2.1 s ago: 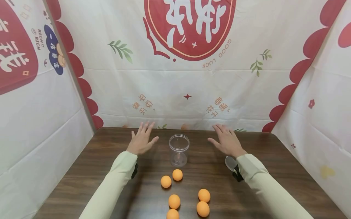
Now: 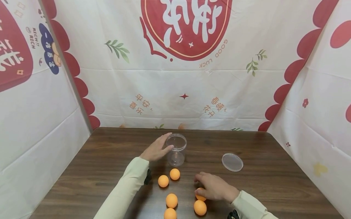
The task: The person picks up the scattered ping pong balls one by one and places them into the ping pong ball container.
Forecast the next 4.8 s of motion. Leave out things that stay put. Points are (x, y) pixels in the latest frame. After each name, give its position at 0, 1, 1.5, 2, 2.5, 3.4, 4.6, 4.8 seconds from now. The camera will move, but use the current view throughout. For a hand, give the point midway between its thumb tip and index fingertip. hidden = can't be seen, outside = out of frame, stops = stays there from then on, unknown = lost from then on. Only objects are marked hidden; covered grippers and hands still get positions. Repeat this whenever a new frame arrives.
orange ping pong ball: (201, 195) (203, 192) (202, 187) (199, 174) (196, 156) (185, 137) (178, 139) (178, 139)
right hand: (199, 188) (204, 193) (203, 189) (201, 175) (198, 159) (189, 138) (182, 140) (182, 141)

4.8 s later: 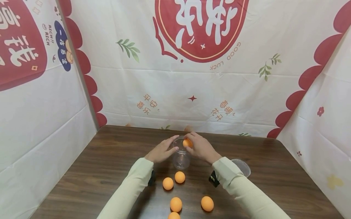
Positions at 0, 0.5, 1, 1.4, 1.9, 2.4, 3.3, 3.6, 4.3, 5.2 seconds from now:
orange ping pong ball: (188, 143) (178, 156) stops
orange ping pong ball: (207, 204) (207, 204) (207, 204) (207, 204) (207, 204) (207, 204) (210, 207) (210, 207) (209, 199) (206, 167)
right hand: (190, 143) (191, 144) (197, 147) (203, 157) (204, 177) (208, 196) (209, 208) (208, 208) (208, 198) (206, 169)

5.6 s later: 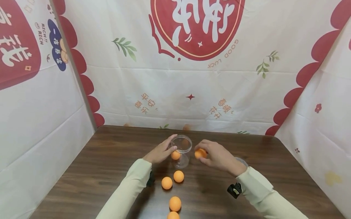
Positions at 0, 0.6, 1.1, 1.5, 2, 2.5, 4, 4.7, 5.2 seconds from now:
orange ping pong ball: (201, 155) (195, 144) (191, 141) (188, 141) (186, 143) (185, 145) (184, 161) stops
right hand: (202, 155) (196, 145) (192, 141) (189, 141) (187, 144) (186, 145) (192, 146) (191, 161) (186, 171)

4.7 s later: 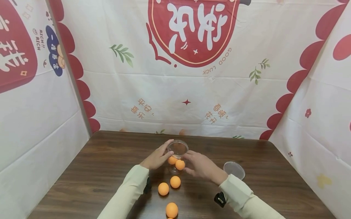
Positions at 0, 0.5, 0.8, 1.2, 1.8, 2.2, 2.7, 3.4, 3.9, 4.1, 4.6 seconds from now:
orange ping pong ball: (175, 182) (175, 182) (175, 182) (175, 182) (177, 186) (178, 185) (181, 177) (184, 167) (184, 160) (184, 156) (184, 149)
right hand: (187, 165) (183, 176) (179, 179) (177, 182) (178, 188) (180, 187) (182, 178) (184, 169) (185, 161) (186, 158) (186, 150)

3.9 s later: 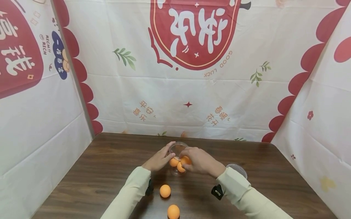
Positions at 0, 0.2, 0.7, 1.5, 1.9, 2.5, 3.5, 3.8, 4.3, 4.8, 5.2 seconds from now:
orange ping pong ball: (186, 161) (186, 158) (186, 151) (183, 149) (183, 150) (181, 156) stops
right hand: (187, 162) (187, 160) (187, 152) (184, 149) (184, 150) (185, 149) (189, 150) stops

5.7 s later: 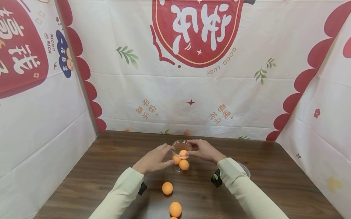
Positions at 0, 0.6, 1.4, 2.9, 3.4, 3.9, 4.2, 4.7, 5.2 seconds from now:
orange ping pong ball: (167, 188) (167, 188) (169, 189) (172, 178) (172, 165) (175, 154) (177, 150) (178, 147) (180, 148)
left hand: (180, 156) (184, 177) (179, 192) (180, 181) (181, 167) (184, 156) (186, 150) (187, 148) (189, 150)

